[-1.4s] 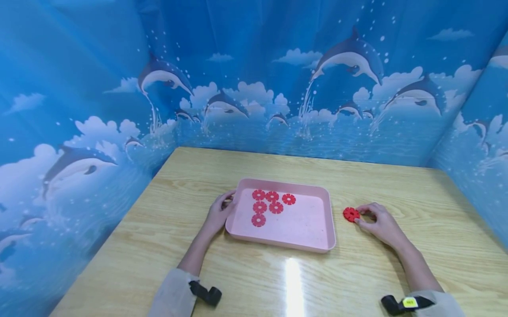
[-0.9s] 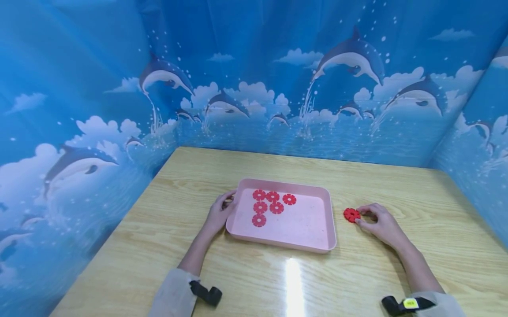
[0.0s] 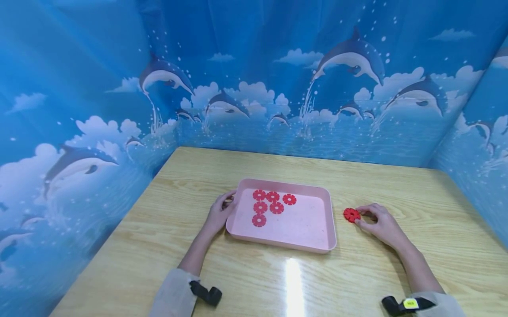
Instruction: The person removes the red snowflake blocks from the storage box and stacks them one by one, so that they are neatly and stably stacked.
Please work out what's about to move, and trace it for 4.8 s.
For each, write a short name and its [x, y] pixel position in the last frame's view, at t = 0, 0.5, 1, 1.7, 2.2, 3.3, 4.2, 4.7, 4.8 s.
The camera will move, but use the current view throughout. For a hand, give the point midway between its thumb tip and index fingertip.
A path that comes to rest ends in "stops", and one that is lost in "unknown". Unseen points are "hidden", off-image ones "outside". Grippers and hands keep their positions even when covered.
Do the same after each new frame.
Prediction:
red snowflake block: [290, 199] [290, 199] [290, 199] [290, 199] [290, 199] [289, 200] [296, 202] [313, 201] [316, 201]
right hand: [356, 216] [355, 215] [356, 216] [341, 207] [299, 202] [291, 200] [298, 203] [319, 204] [321, 204]

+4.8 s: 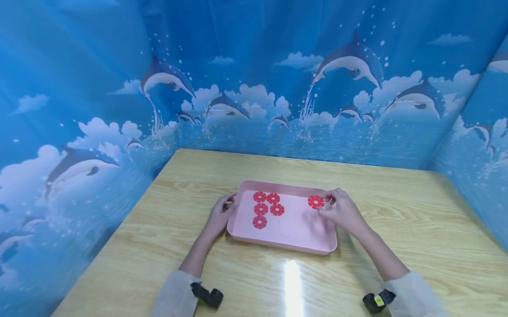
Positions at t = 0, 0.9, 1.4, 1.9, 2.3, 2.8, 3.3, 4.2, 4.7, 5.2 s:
red snowflake block: [316, 203] [350, 204] [355, 210] [354, 215] stops
right hand: [321, 205] [355, 206] [361, 211] [360, 216] stops

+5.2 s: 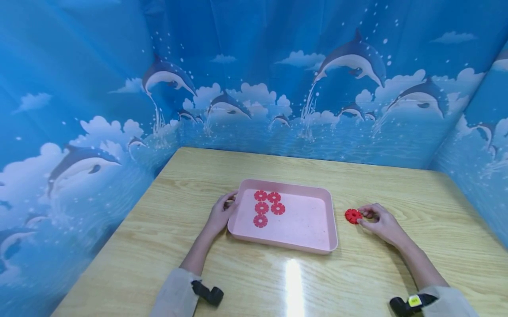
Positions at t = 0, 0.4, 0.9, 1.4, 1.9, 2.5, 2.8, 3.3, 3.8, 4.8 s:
red snowflake block: [279, 209] [279, 209] [279, 209] [279, 209] [278, 208] [278, 209] [281, 208] [294, 206] [313, 204] [349, 207]
right hand: [359, 215] [352, 205] [301, 205] [281, 210] [280, 211] [281, 212] [283, 211] [298, 209] [318, 209] [353, 209]

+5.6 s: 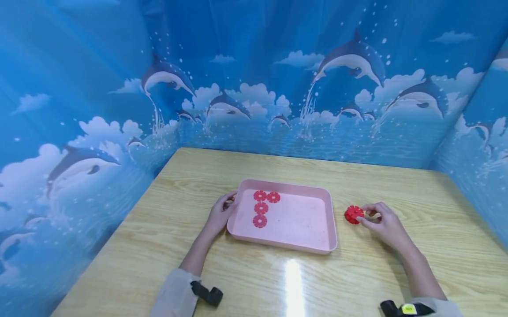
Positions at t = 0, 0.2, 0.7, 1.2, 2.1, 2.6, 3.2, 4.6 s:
right hand: [361, 214] [361, 216] [359, 217] [359, 216] [359, 216] [359, 216] [358, 215] [274, 209]

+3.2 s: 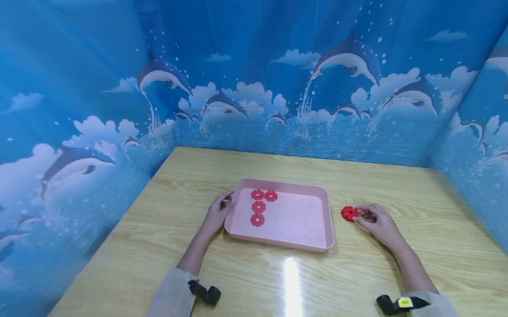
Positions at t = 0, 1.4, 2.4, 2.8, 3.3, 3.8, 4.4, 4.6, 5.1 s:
red snowflake block: [257, 219] [257, 219] [257, 220] [257, 219] [257, 220] [264, 218] [287, 213] [297, 211] [321, 205]
right hand: [355, 213] [272, 207] [258, 222] [258, 222] [258, 222] [265, 220] [290, 216] [298, 214] [325, 209]

